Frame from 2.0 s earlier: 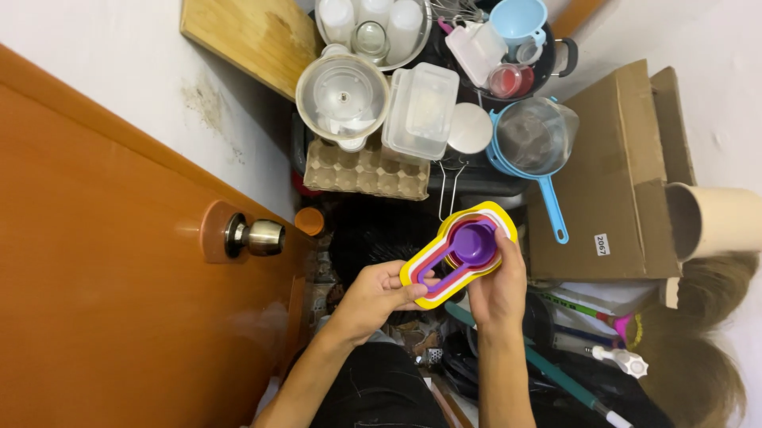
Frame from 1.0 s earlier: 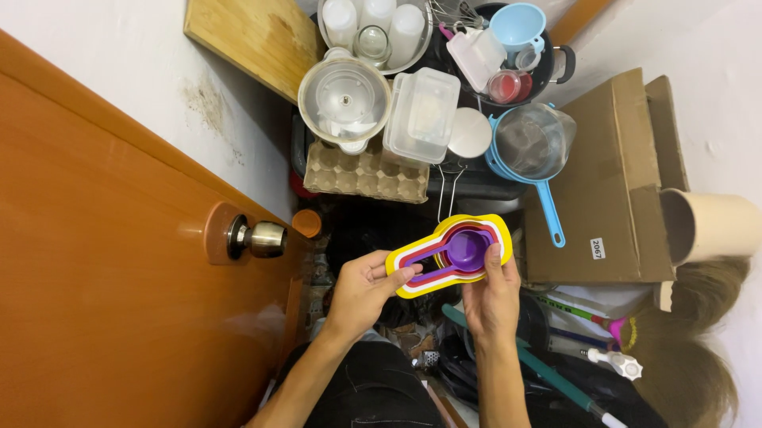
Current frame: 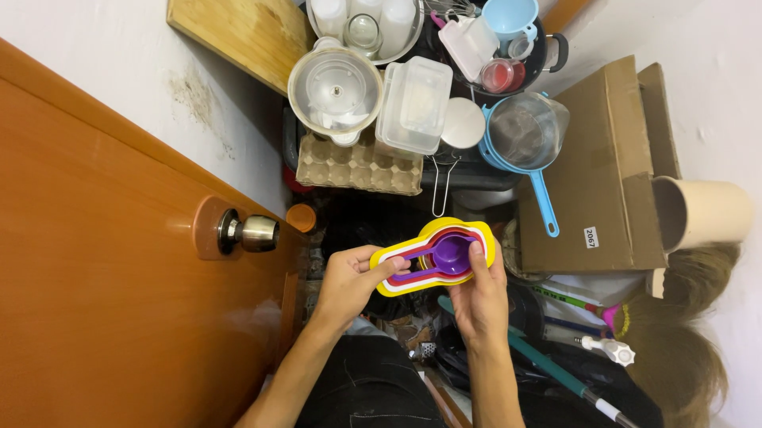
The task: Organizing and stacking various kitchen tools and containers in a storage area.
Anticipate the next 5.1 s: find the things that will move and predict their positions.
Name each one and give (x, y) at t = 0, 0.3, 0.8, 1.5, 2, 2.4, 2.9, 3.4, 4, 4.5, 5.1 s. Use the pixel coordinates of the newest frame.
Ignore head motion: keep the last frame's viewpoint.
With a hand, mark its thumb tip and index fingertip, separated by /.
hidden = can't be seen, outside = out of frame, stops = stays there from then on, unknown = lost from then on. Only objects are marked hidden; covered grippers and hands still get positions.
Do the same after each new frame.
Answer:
nested colorful measuring cups: (436, 257) (431, 257) (439, 252) (448, 250) (416, 264) (400, 237) (402, 247) (387, 231) (381, 242) (377, 238) (380, 257)
clear jar with red lid: (501, 75) (501, 75) (501, 75) (501, 75) (501, 75) (501, 75) (501, 75) (501, 75) (516, 44) (584, 12) (648, 45)
left hand: (399, 261)/(405, 255) (393, 260)/(399, 255) (388, 258)/(394, 244) (393, 266)/(395, 243) (408, 267)/(394, 221) (365, 238)/(361, 219) (367, 238)/(366, 224) (369, 233)/(375, 224) (362, 245)/(364, 235) (358, 240)/(359, 231) (358, 254)/(364, 247)
right hand: (480, 243)/(471, 228) (475, 245)/(466, 229) (483, 242)/(470, 227) (494, 241)/(480, 224) (424, 231)/(404, 229) (449, 235)/(436, 235) (442, 250)/(435, 246) (475, 173)/(465, 173) (493, 66)/(516, 44) (627, 18)/(597, 24) (646, 85)/(599, 58)

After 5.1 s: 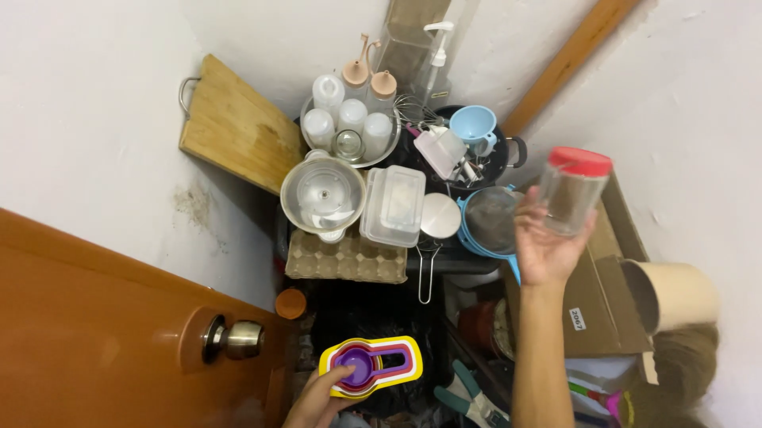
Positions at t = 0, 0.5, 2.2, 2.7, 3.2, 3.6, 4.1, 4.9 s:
nested colorful measuring cups: (369, 365) (369, 378) hidden hidden (377, 359) (373, 363) (376, 349) (354, 368)
clear jar with red lid: (570, 191) (625, 241) (497, 160) (492, 171) stops
small clear plastic container: (449, 146) (449, 146) (449, 146) (449, 146) (459, 164) (473, 170) (414, 200) (343, 194)
right hand: (582, 209)/(541, 187) (657, 262)/(598, 209) (480, 166)/(532, 150) (474, 174)/(516, 163) (449, 171)/(476, 160) (489, 177)/(479, 173) (460, 214)/(436, 193) (336, 226)/(346, 194)

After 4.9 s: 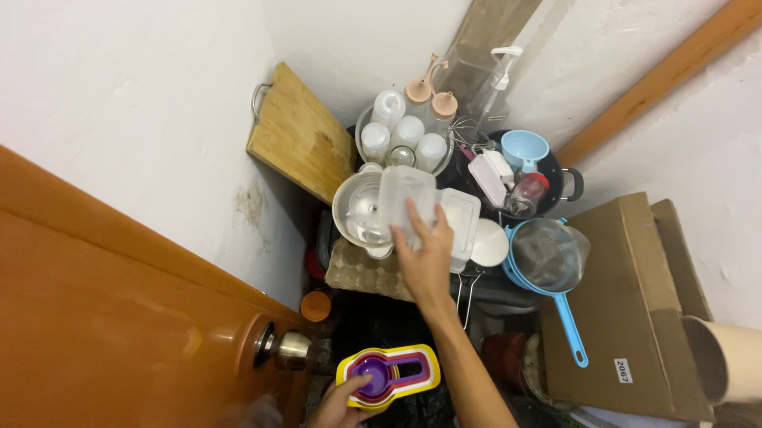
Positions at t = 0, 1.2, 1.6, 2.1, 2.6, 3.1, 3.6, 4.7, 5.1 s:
nested colorful measuring cups: (387, 374) (379, 286) (384, 288) (407, 282) stops
small clear plastic container: (407, 204) (533, 351) (522, 345) (517, 342) (517, 347) (483, 263) hidden hidden hidden
larger clear plastic container: (458, 226) (458, 226) (458, 226) (458, 226) (472, 231) (436, 208) (470, 210) (489, 226) (489, 226)
pale pink rectangular lid: (487, 181) (487, 181) (487, 181) (487, 181) (487, 181) (487, 181) (487, 181) (491, 191) (527, 184)
left hand: (367, 377)/(374, 364) (362, 275)/(334, 269) (368, 289)/(330, 283) (415, 298)/(381, 272) (489, 259)/(461, 199) (426, 220)/(392, 197) (463, 216)/(422, 178) (444, 337)/(431, 306) (436, 383)/(426, 342)
right hand: (394, 233)/(408, 204) (574, 391)/(544, 350) (561, 382)/(530, 346) (556, 379)/(527, 346) (553, 378)/(526, 353) (479, 286)/(494, 269) (466, 259)/(484, 236) (485, 220)/(483, 209) (529, 205)/(530, 193)

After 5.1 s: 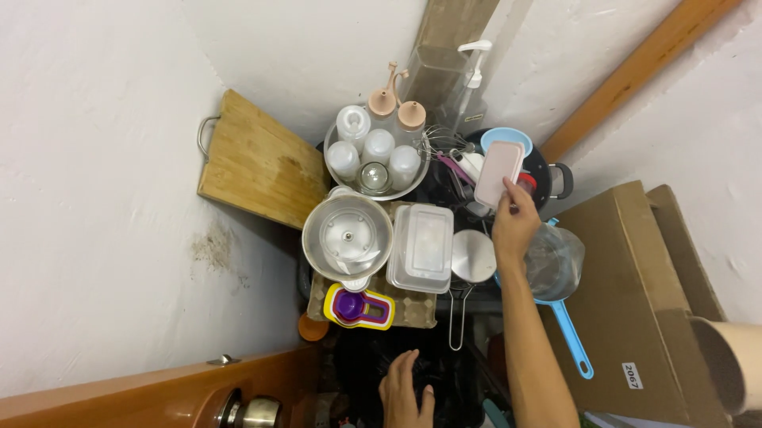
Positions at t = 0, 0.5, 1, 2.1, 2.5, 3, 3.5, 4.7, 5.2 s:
pale pink rectangular lid: (499, 175) (400, 288) (438, 297) (429, 253) stops
black plastic spoon: hidden hidden hidden hidden hidden hidden hidden (491, 363) (454, 372)
left hand: (429, 390)/(415, 349) (381, 321)/(381, 301) (462, 323)/(415, 255) (437, 286)/(399, 249) (404, 328)/(373, 295) (399, 339)/(374, 302) (391, 341)/(370, 306) (455, 370)/(448, 336) (473, 393)/(457, 350)
right hand: (503, 196)/(503, 183) (435, 289)/(435, 268) (446, 302)/(428, 288) (454, 289)/(455, 268) (471, 242)/(477, 221) (496, 203)/(498, 192) (462, 220)/(467, 204) (534, 380)/(538, 369) (492, 401)/(489, 387)

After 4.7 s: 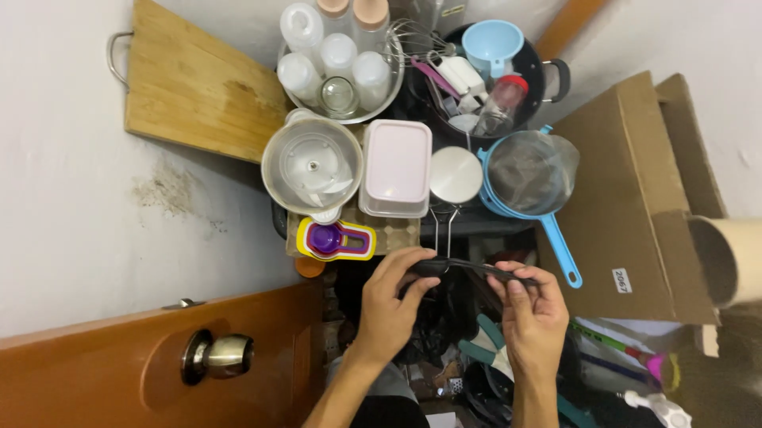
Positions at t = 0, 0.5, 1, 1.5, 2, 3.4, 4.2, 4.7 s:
black plastic spoon: (470, 269) (433, 281) (381, 239) (383, 253) (373, 238) (382, 259) (426, 334) (381, 309)
dark brown spoon: hidden hidden hidden hidden hidden (434, 248) (442, 343) (397, 318)
left hand: (430, 278)/(421, 245) (451, 300)/(435, 260) (403, 257)/(419, 251) (392, 266)/(404, 280) (386, 259)/(396, 269) (401, 275)/(423, 248) (451, 380)/(479, 363) (419, 345)/(433, 347)
right hand: (517, 281)/(521, 271) (474, 305)/(471, 292) (455, 266)/(448, 257) (460, 80)/(458, 65) (489, 27)/(483, 17) (463, 289)/(462, 290) (464, 368)/(450, 348) (435, 359)/(427, 347)

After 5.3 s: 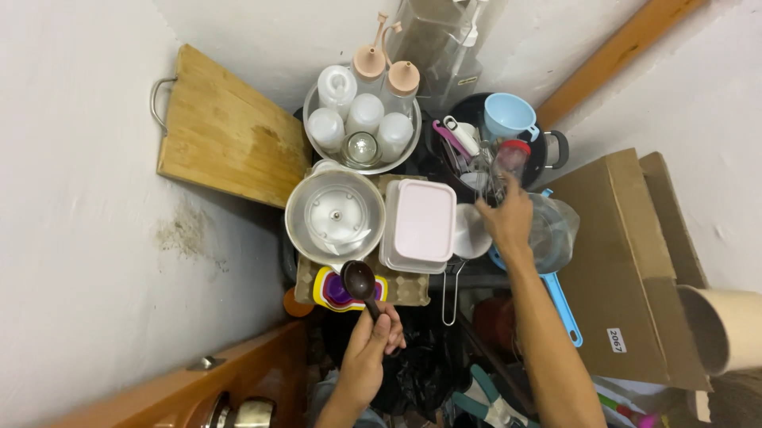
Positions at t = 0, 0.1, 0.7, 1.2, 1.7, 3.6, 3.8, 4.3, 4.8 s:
black plastic spoon: (361, 295) (364, 294) (331, 269) (314, 261) (309, 263) (333, 296) (346, 309) (386, 342) (278, 351)
dark brown spoon: (369, 298) (372, 297) (337, 270) (321, 261) (317, 265) (343, 297) (354, 312) (398, 349) (296, 356)
metal whisk: (495, 181) (501, 179) (517, 205) (354, 262) (364, 248) (368, 222) stops
white-handled metal spatula knife: (469, 137) (469, 137) (469, 137) (469, 137) (469, 137) (546, 119) (552, 208) (514, 368) (330, 322)
left hand: (384, 315)/(397, 317) (385, 315)/(399, 316) (356, 281)/(368, 284) (348, 271)/(341, 261) (343, 274)/(337, 266) (364, 321)/(355, 305) (358, 330)/(371, 312) (391, 374)/(418, 361) (297, 378)/(326, 360)
right hand: (479, 205)/(507, 172) (495, 191)/(520, 168) (588, 321)/(566, 296) (393, 327)/(391, 299) (421, 331)/(416, 299) (563, 115)/(555, 109) (552, 224)/(564, 194) (521, 383)/(508, 348) (333, 356)/(333, 299)

